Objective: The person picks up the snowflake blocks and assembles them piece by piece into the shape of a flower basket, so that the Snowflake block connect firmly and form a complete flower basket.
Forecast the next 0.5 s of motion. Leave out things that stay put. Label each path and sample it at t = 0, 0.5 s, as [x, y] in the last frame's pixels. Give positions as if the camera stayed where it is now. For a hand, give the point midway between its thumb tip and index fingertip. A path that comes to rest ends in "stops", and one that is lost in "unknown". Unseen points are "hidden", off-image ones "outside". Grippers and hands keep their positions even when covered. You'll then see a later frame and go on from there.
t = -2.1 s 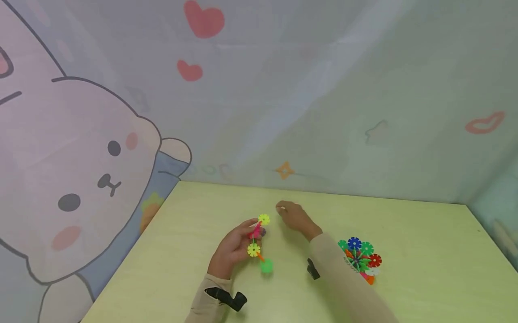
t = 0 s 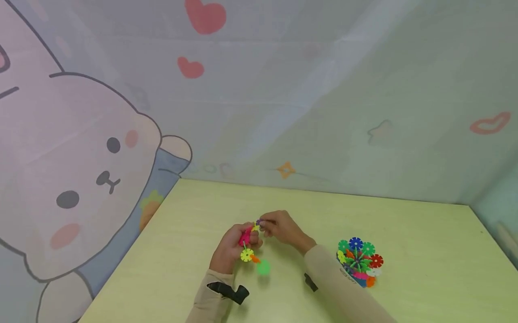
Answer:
right hand: [258, 222] [265, 208]

